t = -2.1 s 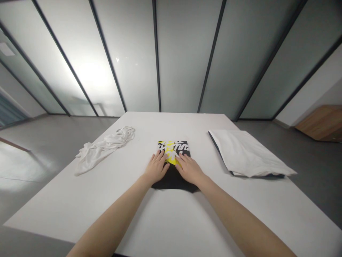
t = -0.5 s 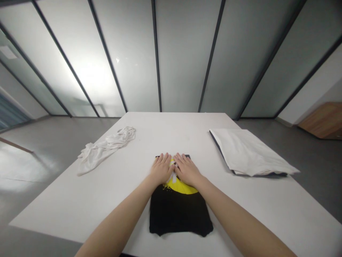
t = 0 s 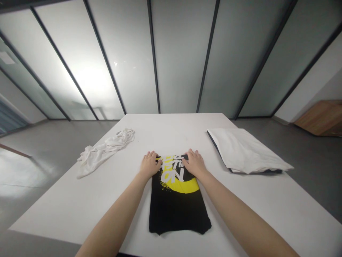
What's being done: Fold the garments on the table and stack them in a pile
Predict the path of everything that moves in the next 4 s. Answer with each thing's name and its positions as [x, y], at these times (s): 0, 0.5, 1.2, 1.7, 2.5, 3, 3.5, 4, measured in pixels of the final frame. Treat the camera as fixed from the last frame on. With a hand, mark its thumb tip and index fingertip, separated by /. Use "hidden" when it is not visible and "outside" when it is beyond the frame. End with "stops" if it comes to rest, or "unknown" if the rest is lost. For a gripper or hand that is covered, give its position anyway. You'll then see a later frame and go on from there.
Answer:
black T-shirt with yellow and white print: [177, 188] [177, 187] [177, 188] [177, 188] [176, 185] [176, 176] [173, 184] [177, 168]
left hand: [160, 161]/[158, 157] [160, 156]/[156, 155] [159, 155]/[158, 158] [161, 155]/[158, 160] [159, 153]/[159, 157] [160, 151]/[160, 150] [163, 159]/[160, 153] [166, 169]/[167, 166]
right hand: [183, 159]/[185, 155] [185, 156]/[185, 153] [185, 156]/[185, 158] [186, 157]/[186, 161] [182, 154]/[182, 155] [185, 153]/[187, 145] [184, 163]/[179, 161] [187, 162]/[183, 158]

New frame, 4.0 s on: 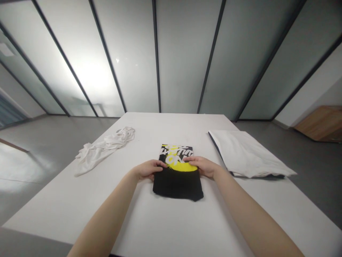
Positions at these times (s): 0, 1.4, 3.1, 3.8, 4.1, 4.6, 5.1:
black T-shirt with yellow and white print: [177, 168] [178, 154] stops
left hand: [165, 169]/[167, 167] [165, 163]/[162, 162] [168, 171]/[169, 171] [169, 173]/[170, 174] stops
right hand: [187, 163]/[183, 158] [191, 166]/[196, 167] [185, 159]/[191, 154] [185, 159]/[187, 161] stops

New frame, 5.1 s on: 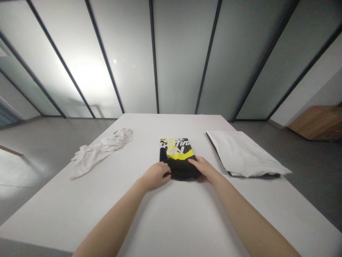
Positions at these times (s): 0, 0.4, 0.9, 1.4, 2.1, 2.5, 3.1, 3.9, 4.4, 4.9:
black T-shirt with yellow and white print: [177, 157] [177, 158] [177, 159] [179, 159] [185, 166] [187, 175] [185, 174] [177, 173] [218, 116] [227, 129]
left hand: [169, 176]/[170, 177] [171, 178]/[171, 180] [174, 185]/[174, 185] [175, 184]/[176, 185] [172, 170]/[172, 160] [170, 168]/[165, 169] [162, 161]/[160, 159] [158, 155]/[160, 155] [154, 154]/[156, 153] [154, 154]/[156, 154]
right hand: [187, 160]/[186, 161] [187, 160]/[185, 161] [187, 161]/[185, 162] [187, 160]/[184, 161] [200, 168]/[202, 165] [201, 166]/[203, 161] [201, 163]/[199, 158] [189, 160]/[183, 166] [228, 116]/[221, 112] unknown

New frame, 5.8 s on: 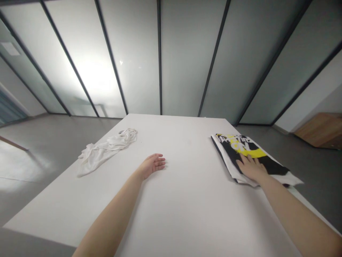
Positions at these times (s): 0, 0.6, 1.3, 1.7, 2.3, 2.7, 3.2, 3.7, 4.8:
white T-shirt: [107, 149] [107, 149] [123, 158] [129, 162] [167, 183] [173, 177] [177, 178] [182, 182] [176, 173]
left hand: [160, 155]/[161, 156] [136, 154]/[135, 150] [154, 161]/[153, 162] [138, 156]/[134, 153] [172, 168]/[170, 160] [161, 166]/[158, 159] [153, 156]/[150, 151] [159, 167]/[157, 153] [149, 157]/[151, 153]
right hand: [238, 157]/[240, 153] [184, 169]/[181, 161] [188, 168]/[184, 165] [189, 165]/[185, 165] [181, 172]/[177, 169] [196, 163]/[196, 157] [198, 160]/[197, 160] [195, 173]/[194, 170] [199, 159]/[203, 156]

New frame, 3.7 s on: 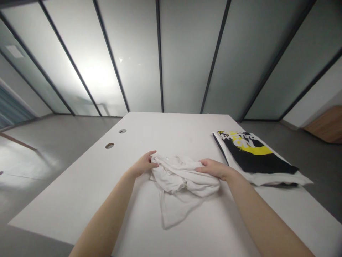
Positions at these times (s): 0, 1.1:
white T-shirt: [181, 181] [175, 172]
left hand: [158, 165]/[157, 152] [148, 155]/[150, 151]
right hand: [195, 171]/[194, 169] [200, 157]/[203, 154]

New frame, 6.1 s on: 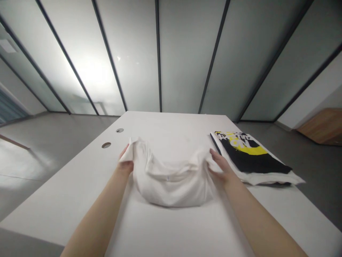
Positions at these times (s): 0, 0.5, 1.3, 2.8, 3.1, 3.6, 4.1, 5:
white T-shirt: [170, 180] [167, 146] [167, 144] [167, 146] [166, 147] [167, 147] [167, 144] [166, 143]
right hand: [209, 154]/[208, 153] [186, 164]/[186, 156] [201, 155]/[199, 152] [203, 153]/[201, 149] [201, 152]/[201, 147] [197, 157]/[196, 152] [208, 149]/[209, 147] [208, 148]/[209, 149]

